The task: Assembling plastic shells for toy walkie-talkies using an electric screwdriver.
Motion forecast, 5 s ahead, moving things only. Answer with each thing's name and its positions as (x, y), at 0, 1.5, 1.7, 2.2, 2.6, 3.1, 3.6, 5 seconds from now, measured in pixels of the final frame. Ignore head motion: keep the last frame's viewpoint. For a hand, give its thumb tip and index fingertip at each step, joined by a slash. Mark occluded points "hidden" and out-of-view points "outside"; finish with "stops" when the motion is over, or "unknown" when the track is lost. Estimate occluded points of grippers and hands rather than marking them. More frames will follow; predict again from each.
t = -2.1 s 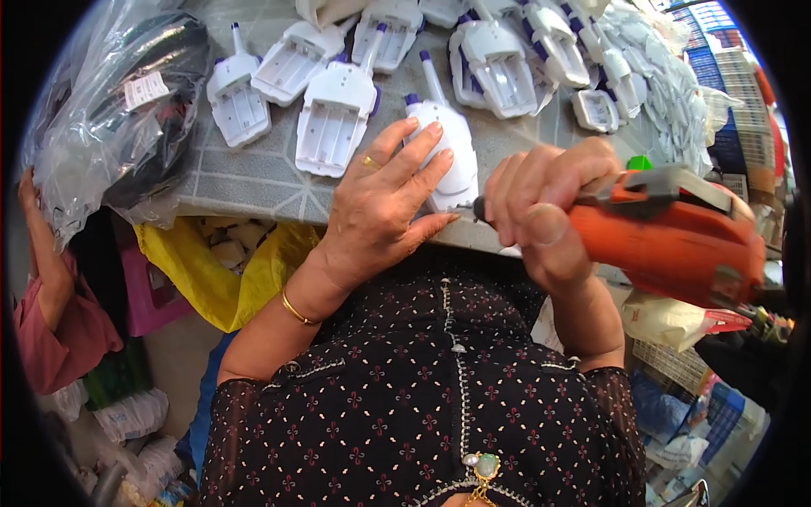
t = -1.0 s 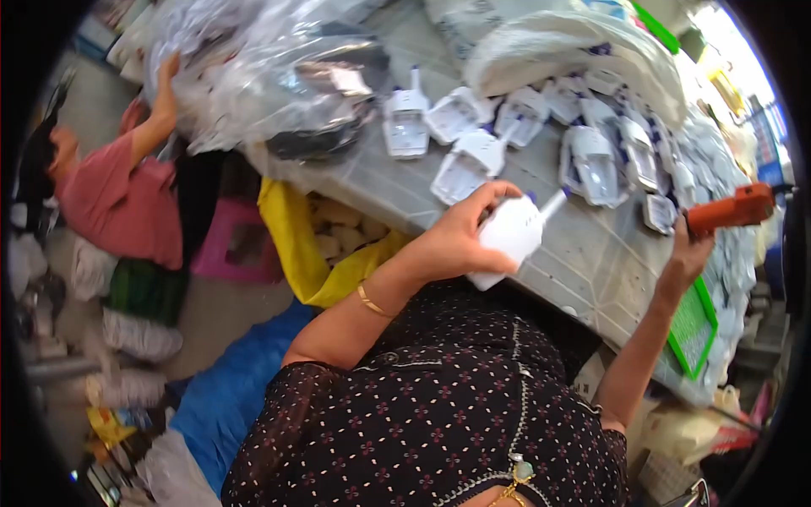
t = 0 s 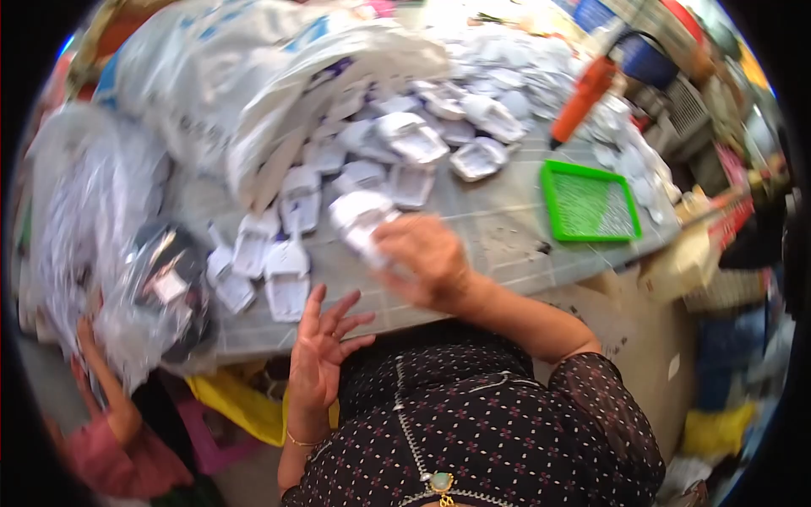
white and purple walkie-talkie shell: (367, 226) (376, 277) (377, 277) (380, 278) (384, 276) (391, 278) (386, 278) (397, 272)
left hand: (300, 334)/(330, 295) (341, 253)/(394, 239) (342, 253)/(395, 240) (344, 255)/(396, 241) (342, 255)/(396, 244) (349, 259)/(398, 243) (345, 258)/(393, 240) (357, 262)/(405, 253)
right hand: (383, 270)/(386, 252) (563, 192)/(563, 187) (562, 190)/(562, 187) (561, 191)/(562, 189) (562, 188)/(564, 184) (572, 160)/(576, 127) (591, 168)/(589, 161) (601, 159)/(607, 148)

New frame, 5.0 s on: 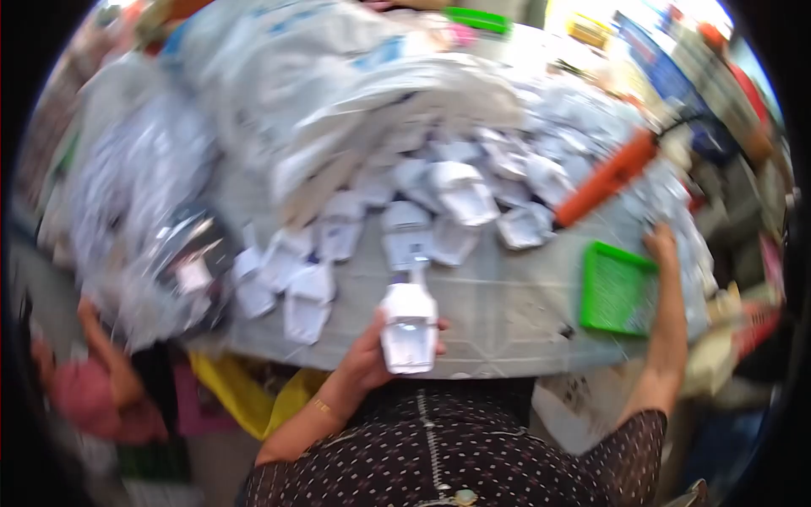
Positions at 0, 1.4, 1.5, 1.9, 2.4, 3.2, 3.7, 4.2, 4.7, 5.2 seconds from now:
white and purple walkie-talkie shell: (409, 327) (359, 311) (359, 312) (345, 320) (357, 319) (362, 323) (368, 319) (373, 319) (368, 321) (364, 316)
left hand: (372, 308)/(423, 307) (333, 295)/(364, 265) (333, 297)/(366, 268) (329, 302)/(367, 274) (332, 308)/(366, 273) (343, 305)/(376, 277) (346, 303)/(377, 276) (349, 311)/(377, 277) (349, 313)/(377, 279) (353, 306)/(378, 276)
right hand: (643, 233)/(651, 223) (358, 283)/(353, 277) (363, 291)/(359, 280) (340, 335)/(335, 289) (365, 346)/(366, 291) (372, 361)/(371, 308) (388, 365)/(380, 315) (392, 360)/(395, 303) (379, 363)/(385, 297) (368, 367)/(379, 297)

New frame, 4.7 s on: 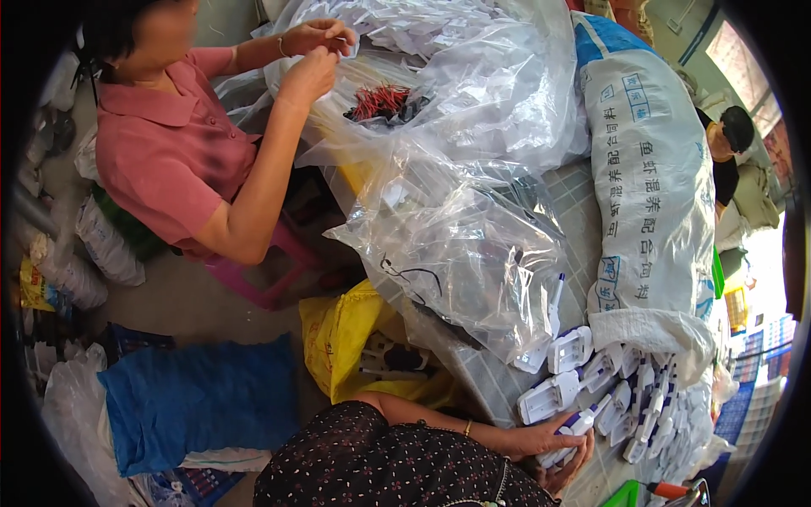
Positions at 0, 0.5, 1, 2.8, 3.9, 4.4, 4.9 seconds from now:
white and purple walkie-talkie shell: (565, 439) (567, 435) (568, 436) (567, 435) (587, 404) (599, 425) (597, 449)
white plastic battery cover: hidden hidden hidden hidden (574, 426) (588, 442) (587, 462)
left hand: (581, 437)/(590, 419) (581, 432)/(590, 416) (583, 431)/(592, 418) (584, 433)/(592, 418) (581, 389)/(604, 405) (598, 436)/(608, 421) (590, 476)/(605, 442)

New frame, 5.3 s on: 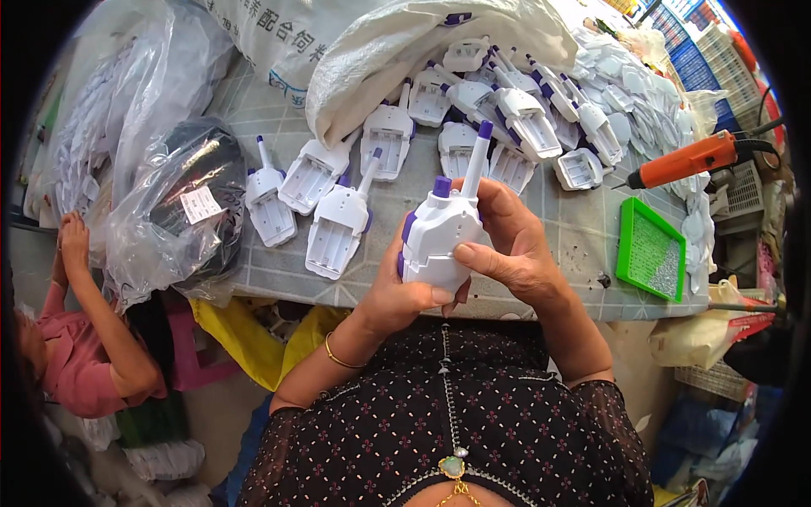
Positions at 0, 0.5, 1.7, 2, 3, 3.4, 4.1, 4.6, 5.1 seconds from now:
white and purple walkie-talkie shell: (440, 243) (414, 238) (437, 273) (457, 272) (458, 252) stops
white plastic battery cover: (438, 271) (421, 263) (435, 296) (448, 291) hidden hidden hidden (450, 259) (442, 257)
left hand: (443, 292)/(454, 220) (362, 222)/(430, 214) (441, 301)/(428, 248) (453, 306)/(438, 246) (462, 279)/(443, 238) (459, 288)/(446, 247) (461, 287)/(452, 246) (456, 289)/(452, 247) (451, 286)/(445, 245)
right hand: (458, 255)/(452, 185) (426, 307)/(427, 256) (451, 310)/(466, 237) (481, 265)/(487, 210) (479, 251)/(481, 222) (482, 253)/(482, 226) (486, 249)/(492, 222) (602, 87)/(527, 77) (564, 7)/(542, 33)

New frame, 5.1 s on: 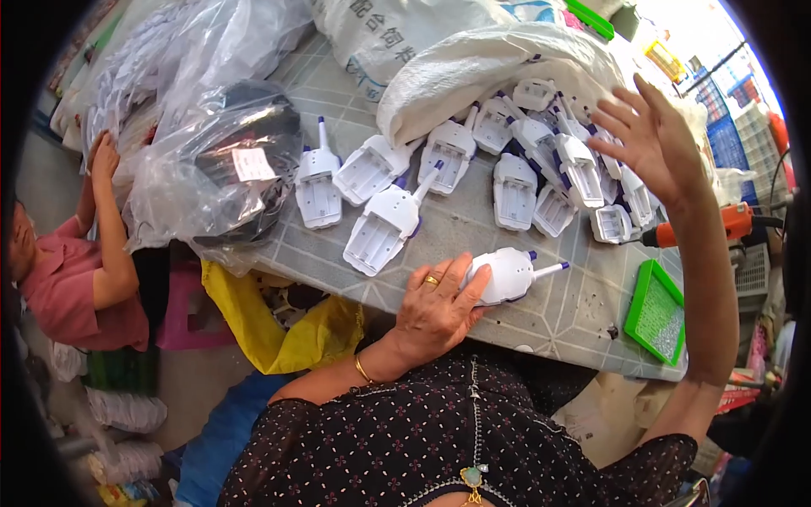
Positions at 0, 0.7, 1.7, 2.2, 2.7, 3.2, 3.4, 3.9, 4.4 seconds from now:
left hand: (480, 310)/(488, 269) (484, 312)/(492, 271) (487, 312)/(496, 274) (474, 307)/(486, 267) (480, 312)/(491, 271) (484, 310)/(490, 269) (484, 309)/(490, 269) (484, 305)/(484, 276) (478, 308)/(478, 282)
right hand: (644, 80)/(614, 95) (689, 98)/(661, 103) (583, 330)/(579, 325) (582, 213)/(582, 184) (666, 213)/(665, 193) (658, 242)/(651, 211) (581, 268)/(570, 230) (490, 282)/(490, 252) (456, 247)/(449, 218)

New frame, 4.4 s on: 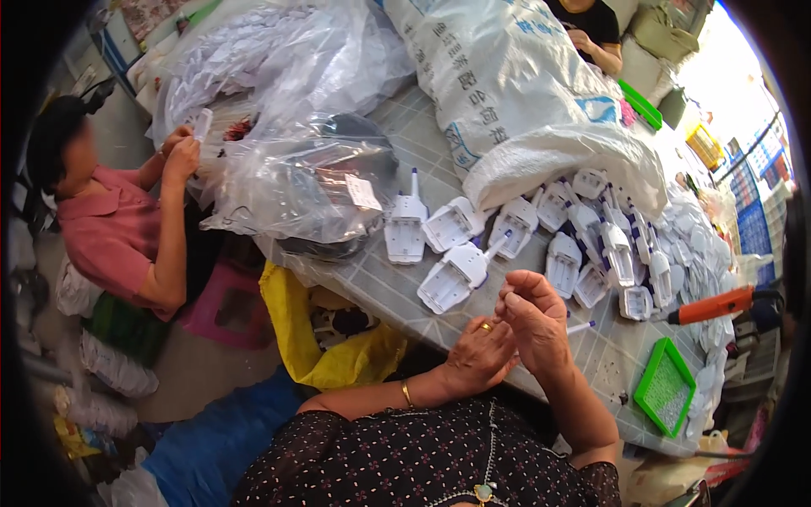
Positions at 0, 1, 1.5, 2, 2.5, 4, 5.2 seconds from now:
white and purple walkie-talkie shell: hidden hidden hidden (475, 344) (521, 329) (533, 331) (533, 331)
left hand: (511, 358)/(516, 335) (519, 354)/(529, 331) (515, 360)/(527, 332) (489, 367)/(497, 350) (506, 359)/(509, 313) (149, 235)/(156, 219) (396, 348)/(409, 327)
right hand: (512, 297)/(509, 275) (442, 186)/(432, 184) (351, 146)/(312, 165) (260, 212)/(263, 193) (595, 376)/(590, 360) (534, 364)/(531, 353) (467, 363)/(463, 349)

